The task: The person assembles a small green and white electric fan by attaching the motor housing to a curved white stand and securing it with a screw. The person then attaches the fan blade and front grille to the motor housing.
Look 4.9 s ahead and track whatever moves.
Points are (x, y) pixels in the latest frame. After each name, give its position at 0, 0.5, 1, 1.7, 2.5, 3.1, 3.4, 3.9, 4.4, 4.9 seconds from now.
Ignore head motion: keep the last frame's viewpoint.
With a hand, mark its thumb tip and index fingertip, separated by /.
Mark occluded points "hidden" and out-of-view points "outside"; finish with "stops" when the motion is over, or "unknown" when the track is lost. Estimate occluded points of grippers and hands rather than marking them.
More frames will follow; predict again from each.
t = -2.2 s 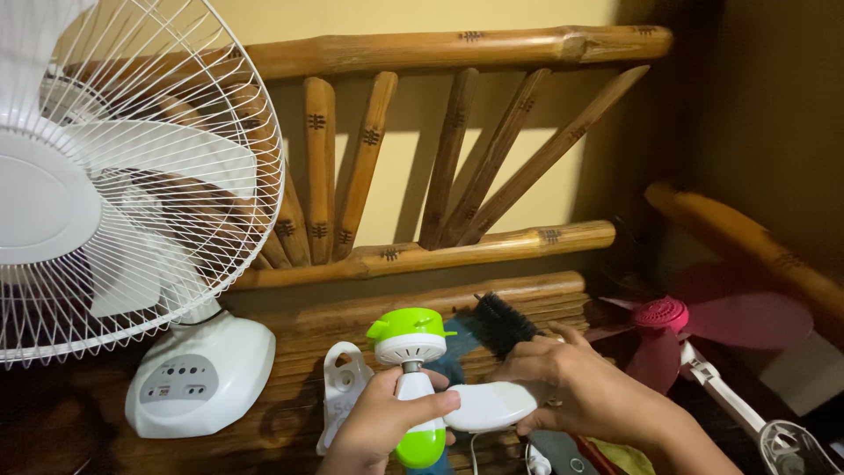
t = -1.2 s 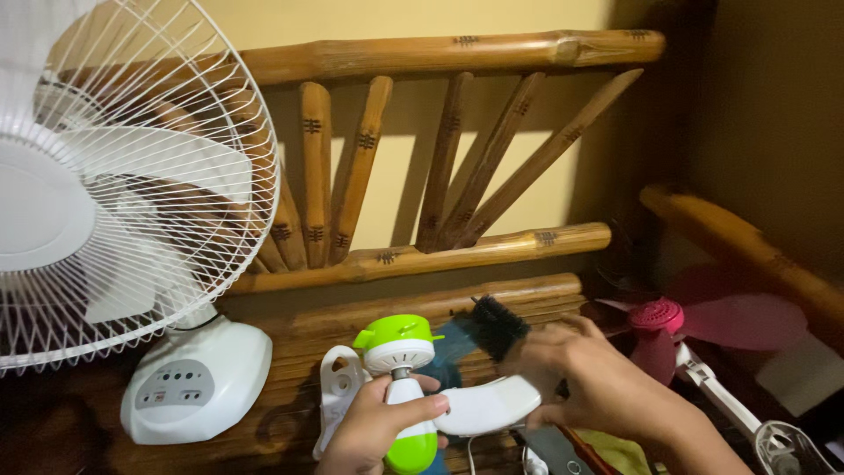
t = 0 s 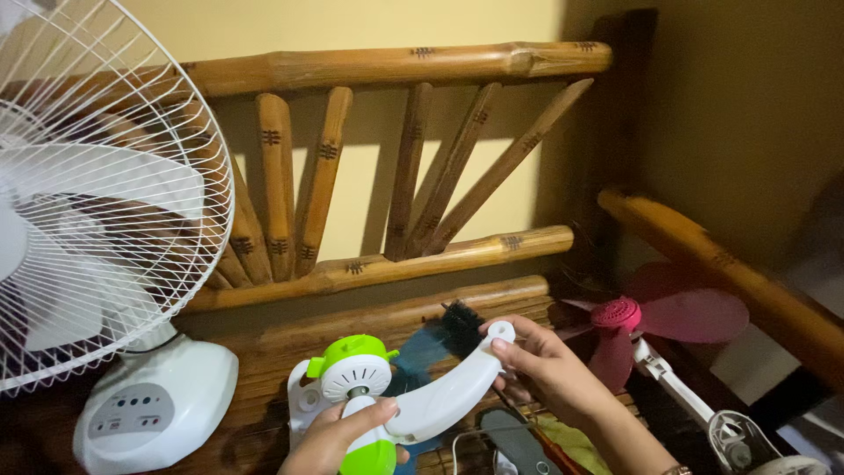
green and white fan motor housing: (359, 398) (366, 398) (373, 399) (366, 398) (374, 392) (379, 395) (378, 397) (379, 393) (375, 393) (351, 392)
curved white stand cover half: (455, 393) (458, 389) (464, 397) (466, 402) (458, 426) (448, 442) (450, 437) (458, 435) (474, 429) (459, 396)
left hand: (391, 402)/(391, 407) (395, 410)/(400, 409) (398, 417)/(406, 414) (396, 421)/(403, 413) (401, 415)/(399, 404) (410, 433)/(404, 407) (413, 440)/(406, 406) (413, 434)/(408, 405) (410, 434)/(397, 410) (382, 408)/(380, 406)
right hand: (497, 342)/(480, 334) (500, 354)/(482, 315) (504, 354)/(487, 330) (500, 391)/(488, 324) (444, 463)/(453, 409) outside/(442, 417) outside/(439, 413) outside/(444, 413) (514, 457)/(479, 385) (496, 417)/(486, 310)

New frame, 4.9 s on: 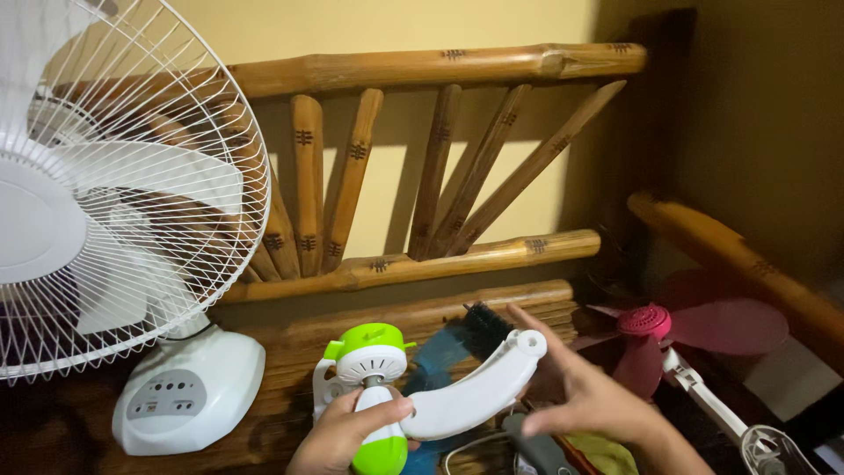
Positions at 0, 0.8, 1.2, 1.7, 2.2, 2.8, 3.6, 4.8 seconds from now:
green and white fan motor housing: (374, 388) (383, 391) (376, 390) (374, 388) (381, 391) (380, 389) (382, 371) (386, 353)
curved white stand cover half: (481, 397) (489, 404) (478, 390) (461, 380) (474, 402) (476, 395) (479, 386) (480, 374)
curved white ribbed stand half: hidden (497, 439) (483, 417) (479, 398) (483, 425) (485, 417) hidden (475, 402)
left hand: (404, 405)/(402, 403) (409, 412)/(412, 411) (406, 411)/(404, 407) (408, 403)/(402, 403) (411, 414)/(404, 406) (411, 414)/(406, 406) (415, 382)/(409, 380) (408, 390)/(398, 346)
right hand: (519, 419)/(511, 312) (529, 406)/(508, 353) (524, 387)/(527, 353) (512, 369)/(524, 380) (526, 390)/(504, 337) (520, 342)/(505, 334) (516, 339)/(511, 340) (520, 336)/(516, 342)

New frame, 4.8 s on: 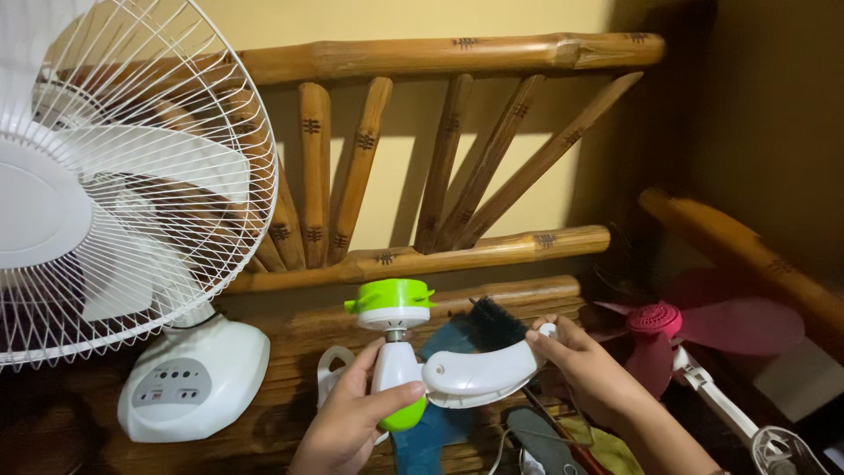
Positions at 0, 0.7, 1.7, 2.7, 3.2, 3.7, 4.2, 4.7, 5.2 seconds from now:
green and white fan motor housing: (396, 346) (405, 338) (398, 336) (387, 340) (366, 339) (379, 339) (353, 341) (357, 339) (374, 341)
curved white stand cover half: (491, 369) (489, 363) (475, 404) (547, 295) (515, 357) (522, 338) (512, 359) (528, 326) (475, 380)
curved white ribbed stand half: (485, 397) (478, 390) (461, 372) (467, 373) (446, 368) (457, 372) (434, 368) (446, 367) (419, 381)
left hand: (419, 384)/(408, 339) (406, 367)/(396, 343) (411, 362)/(401, 346) (399, 361)/(393, 356) (375, 360)/(372, 349) (391, 362)/(380, 354) (366, 361)/(354, 350) (371, 360)/(359, 352) (386, 363)/(376, 357)
right hand: (533, 332)/(528, 338) (534, 338)/(525, 343) (505, 354)/(521, 343) (556, 307)/(564, 300) (496, 394)/(502, 364) (503, 363)/(506, 347) (497, 383)/(487, 365) (517, 348)/(529, 331) (479, 419)/(457, 351)

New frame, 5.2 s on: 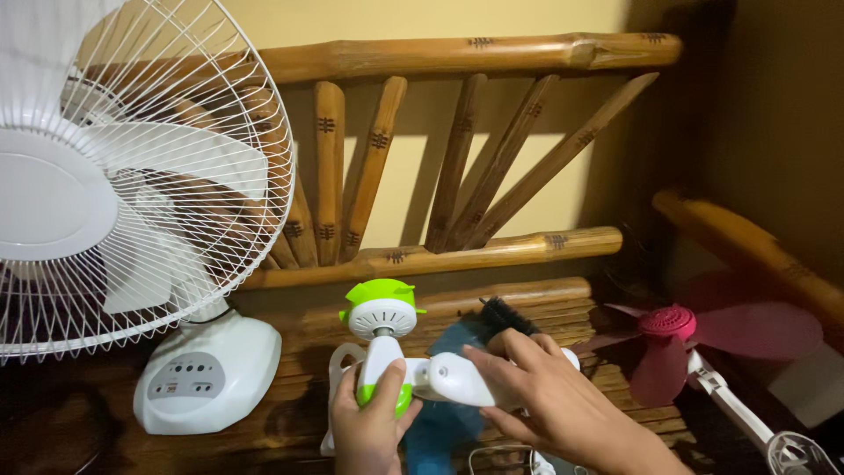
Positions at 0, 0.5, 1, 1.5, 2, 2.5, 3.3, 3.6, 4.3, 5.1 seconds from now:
green and white fan motor housing: (384, 340) (394, 343) (394, 344) (390, 345) (400, 341) (399, 342) (410, 340) (409, 343) (417, 351) (410, 353)
curved white stand cover half: (485, 380) (479, 375) (477, 381) (473, 381) (492, 378) (494, 373) (508, 371) stops
curved white ribbed stand half: (429, 381) (448, 398) (449, 403) (442, 404) (444, 398) hidden hidden hidden hidden hidden
left hand: (396, 362)/(386, 357) (406, 364)/(396, 358) (406, 364)/(396, 358) (402, 365)/(394, 360) (410, 366)/(403, 357) (425, 370)/(406, 356) (419, 362)/(411, 352) (411, 361)/(412, 352) (454, 377)/(423, 345) (446, 384)/(433, 364)
right hand: (490, 419)/(468, 351) (480, 409)/(460, 355) (481, 411)/(457, 361) (476, 418)/(448, 361) (475, 405)/(440, 353) (482, 397)/(459, 346) (486, 392)/(454, 345) (492, 387)/(454, 343) (503, 386)/(459, 346) (507, 387)/(468, 344)

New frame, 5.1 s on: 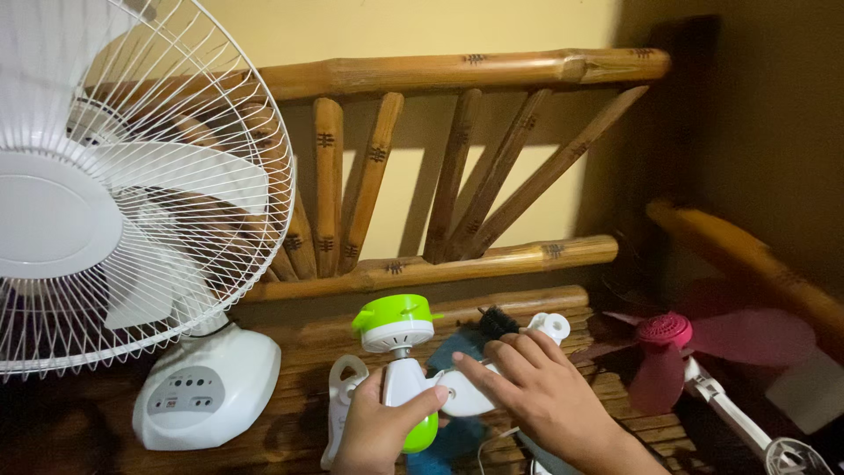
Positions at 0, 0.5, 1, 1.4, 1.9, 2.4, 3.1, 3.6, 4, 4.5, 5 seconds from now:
green and white fan motor housing: (404, 362) (402, 365) (405, 368) (405, 373) (411, 376) (391, 376) (392, 385) (393, 387) (386, 384) (375, 382) (386, 385)
curved white stand cover half: (502, 376) (500, 386) (501, 398) (500, 398) (498, 402) (493, 380) (488, 395) (489, 391) (484, 395) (470, 375) (485, 394)
left hand: (440, 392)/(427, 372) (442, 394)/(425, 373) (442, 393)/(427, 380) (441, 396)/(427, 383) (451, 410)/(433, 385) (427, 391)/(418, 385) (427, 401)/(415, 397) (427, 402)/(421, 400) (422, 400)/(412, 398) (413, 392)/(408, 395) (420, 401)/(406, 396)
right hand: (499, 395)/(461, 352) (487, 429)/(471, 366) (483, 446)/(477, 382) (484, 445)/(475, 381) (489, 450)/(486, 393) (565, 338)/(564, 311) (534, 346)/(525, 353) (543, 332)/(525, 350) (543, 334)/(533, 356) (521, 373)/(525, 360) (534, 338)/(526, 354)

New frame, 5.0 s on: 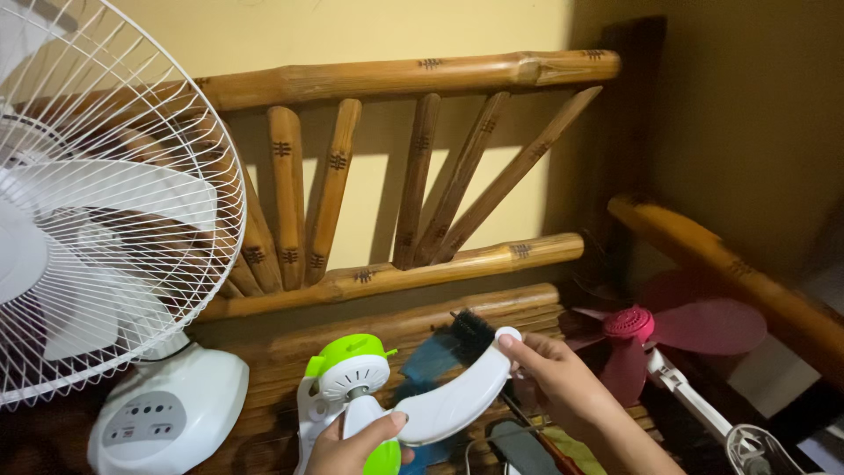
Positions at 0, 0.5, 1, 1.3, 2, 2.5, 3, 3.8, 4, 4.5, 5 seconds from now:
green and white fan motor housing: (361, 398) (353, 394) (354, 393) (361, 393) (372, 394) (361, 384) (355, 390) (375, 382) (373, 373) (383, 375) (387, 418)
curved white stand cover half: (462, 400) (453, 384) (455, 388) (460, 391) (472, 389) (466, 385) (458, 390) (472, 391) (476, 386) (477, 389) (464, 419)
left hand: (396, 412)/(384, 408) (393, 403)/(387, 405) (395, 402)/(388, 407) (401, 403)/(396, 403) (411, 408)/(402, 400) (401, 400)/(395, 394) (397, 401)/(394, 407) (416, 410)/(402, 392) (411, 389)/(400, 379) (405, 399)/(407, 376) (400, 415)/(396, 418)
right hand: (506, 340)/(500, 357) (504, 337)/(495, 336) (515, 323)/(501, 340) (511, 328)/(500, 339) (517, 334)/(495, 324) (514, 335)/(497, 334) (507, 338)/(488, 333) (507, 336)/(500, 335) (514, 335)/(509, 330) (517, 343)/(510, 347) (497, 388)/(502, 406)

